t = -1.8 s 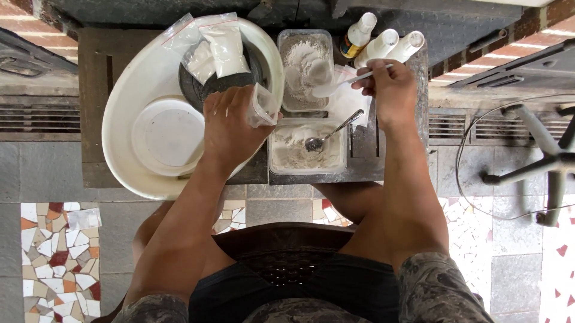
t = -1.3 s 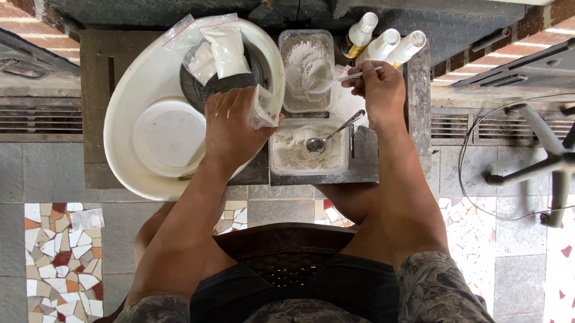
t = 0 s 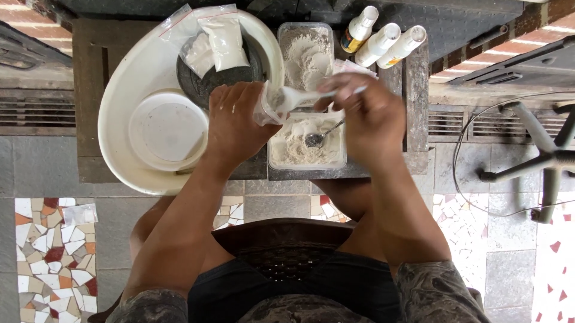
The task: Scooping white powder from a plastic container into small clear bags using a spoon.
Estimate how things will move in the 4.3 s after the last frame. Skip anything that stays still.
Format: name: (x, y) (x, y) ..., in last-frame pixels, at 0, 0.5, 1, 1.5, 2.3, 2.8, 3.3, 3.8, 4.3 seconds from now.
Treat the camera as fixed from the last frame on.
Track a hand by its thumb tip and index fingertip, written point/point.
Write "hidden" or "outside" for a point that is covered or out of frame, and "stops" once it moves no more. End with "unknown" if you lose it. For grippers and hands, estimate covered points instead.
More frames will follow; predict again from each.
white plastic spoon: (316, 95) (354, 68) (343, 78) (339, 82) (341, 78) (351, 66) (320, 86) (350, 75) (327, 82)
left hand: (284, 116)/(265, 91) (269, 109)/(256, 95) (279, 112)/(256, 89) (279, 116)/(257, 85) (279, 116)/(258, 87) (278, 119)/(259, 87) (285, 118)/(263, 88) (279, 117)/(259, 87) (293, 123)/(264, 88)
right hand: (335, 92)/(322, 94) (389, 54)/(381, 56) (370, 62)/(359, 63) (363, 64)/(352, 65) (366, 62)/(356, 61) (390, 50)/(379, 49) (352, 69)/(342, 68) (389, 69)/(376, 66) (354, 67)/(363, 50)

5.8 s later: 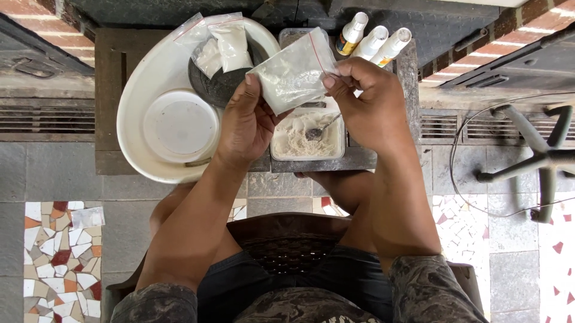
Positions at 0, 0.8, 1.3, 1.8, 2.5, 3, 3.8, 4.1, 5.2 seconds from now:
white plastic spoon: (325, 76) (325, 76) (325, 76) (326, 73) (333, 55) (343, 45) (340, 50) (349, 46) (343, 56)
small clear zip bag with a little powder: (295, 72) (287, 86) (262, 62) (256, 56) (250, 64) (251, 65) (254, 67) (255, 69) (266, 80)
left hand: (249, 78)/(270, 67) (239, 77)/(270, 69) (210, 59)/(242, 49) (197, 49)/(236, 45) (197, 50)/(231, 48) (201, 50)/(230, 39) (201, 51)/(235, 51) (204, 52)/(238, 55) (220, 64)/(252, 66)
right hand: (326, 78)/(328, 86) (322, 75)/(323, 77) (351, 68)/(363, 49) (335, 65)/(333, 65) (351, 54)/(343, 55) (362, 44)/(354, 51) (361, 49)/(352, 52) (378, 44)/(367, 46) (384, 42)/(368, 51)

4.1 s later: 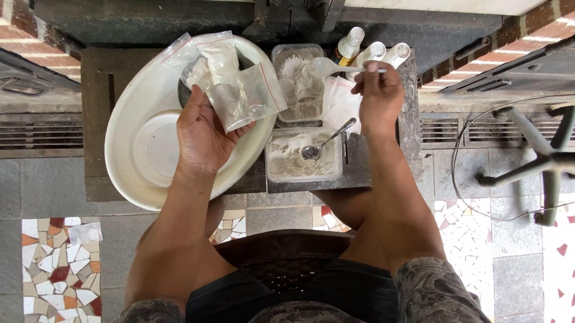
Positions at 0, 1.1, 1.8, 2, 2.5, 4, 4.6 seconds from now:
white plastic spoon: (344, 69) (337, 85) (327, 93) (335, 88) (323, 94) (335, 68) (327, 75)
small clear zip bag with a little powder: (245, 97) (257, 105) (266, 110) (263, 109) (267, 110) (247, 104) (252, 107)
left hand: (190, 83)/(227, 83) (208, 91)/(243, 91) (218, 93)/(253, 92) (216, 93)/(251, 91) (219, 95)/(257, 94) (211, 97)/(239, 89) (210, 94)/(240, 94)
right hand: (375, 65)/(363, 66) (381, 67)/(364, 76) (361, 77)/(347, 87) (373, 73)/(359, 82) (358, 83)/(345, 90) (353, 71)/(346, 68) (347, 73)/(340, 73)

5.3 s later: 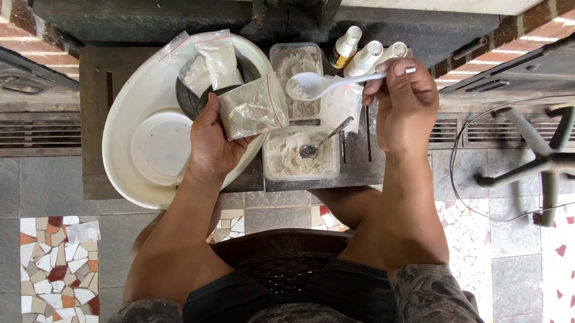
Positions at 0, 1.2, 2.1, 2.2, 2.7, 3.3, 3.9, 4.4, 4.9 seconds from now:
white plastic spoon: (345, 81) (313, 104) (325, 78) (324, 78) (328, 76) (349, 81) (335, 91) (323, 98) (322, 99)
small clear zip bag with a little powder: (253, 107) (259, 116) (243, 108) (246, 109) (251, 110) (252, 108) (258, 110) (273, 116) (269, 114)
left hand: (212, 93)/(242, 88) (218, 96)/(251, 95) (207, 93)/(238, 96) (205, 92)/(240, 93) (206, 93)/(245, 92) (209, 94)/(239, 85) (213, 96)/(249, 90) (232, 102)/(269, 104) (230, 99)/(261, 101)
right hand: (397, 66)/(381, 71) (347, 96)/(333, 100) (344, 76)/(336, 77) (344, 75)/(336, 76) (353, 70)/(342, 72) (401, 68)/(387, 70) (375, 77)/(362, 82) (360, 87)/(344, 95) (355, 92)/(341, 97)

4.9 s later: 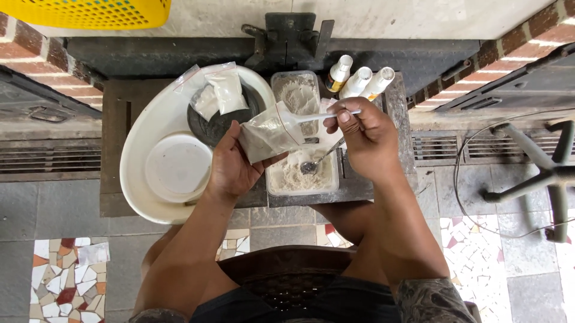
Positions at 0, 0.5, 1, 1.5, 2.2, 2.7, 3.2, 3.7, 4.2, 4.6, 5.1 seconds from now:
white plastic spoon: (314, 117) (318, 115) (322, 116) (328, 112) (332, 111) (351, 87) (318, 109) stops
small clear zip bag with a little powder: (270, 133) (270, 133) (276, 129) (277, 127) (274, 124) (252, 122) (257, 123) (275, 128) (300, 114) (288, 122) (280, 123)
left hand: (235, 120)/(263, 122) (231, 120)/(265, 119) (239, 109)/(275, 111) (239, 111)/(273, 110) (235, 108)/(270, 109) (215, 115)/(241, 102) (214, 113)/(248, 108) (253, 123)/(272, 118) (254, 124)/(270, 125) (277, 136)/(288, 128) (253, 125)/(270, 121)
right hand: (344, 110)/(332, 115) (350, 108)/(338, 113) (355, 108)/(343, 113) (361, 103)/(351, 109) (365, 101)/(356, 107) (385, 84)/(380, 87) (334, 103)/(343, 84) (296, 130)/(300, 126) (313, 118)/(314, 120) (311, 118)/(312, 125) (309, 119)/(308, 124)

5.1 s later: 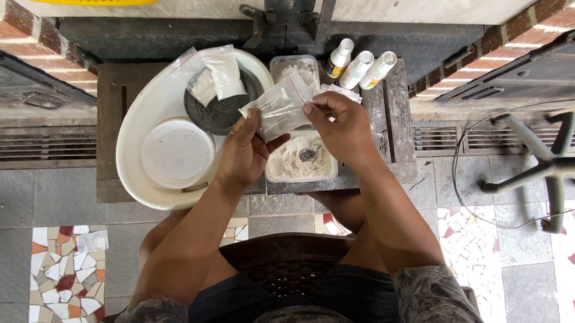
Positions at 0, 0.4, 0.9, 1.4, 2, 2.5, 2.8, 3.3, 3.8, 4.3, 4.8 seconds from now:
white plastic spoon: (318, 94) (318, 94) (318, 94) (314, 92) (317, 86) (317, 85) (324, 83) (344, 78) (334, 85) (333, 84) (321, 85)
small clear zip bag with a little powder: (279, 107) (279, 108) (273, 108) (255, 97) (256, 99) (258, 101) stops
left hand: (252, 109)/(269, 105) (252, 107)/(267, 105) (241, 104)/(256, 102) (216, 94)/(238, 90) (212, 94)/(242, 92) (214, 96)/(244, 93) (214, 95)/(244, 93) (216, 97)/(243, 96) (221, 98)/(249, 98) stops
right hand: (309, 103)/(308, 108) (306, 103)/(307, 103) (337, 93)/(348, 76) (323, 94)/(319, 90) (332, 82)/(328, 81) (331, 83)/(326, 84) (341, 78)/(335, 78) (389, 66)/(375, 71) (371, 71)/(359, 80) (373, 78)/(362, 80) (339, 82)/(335, 84)

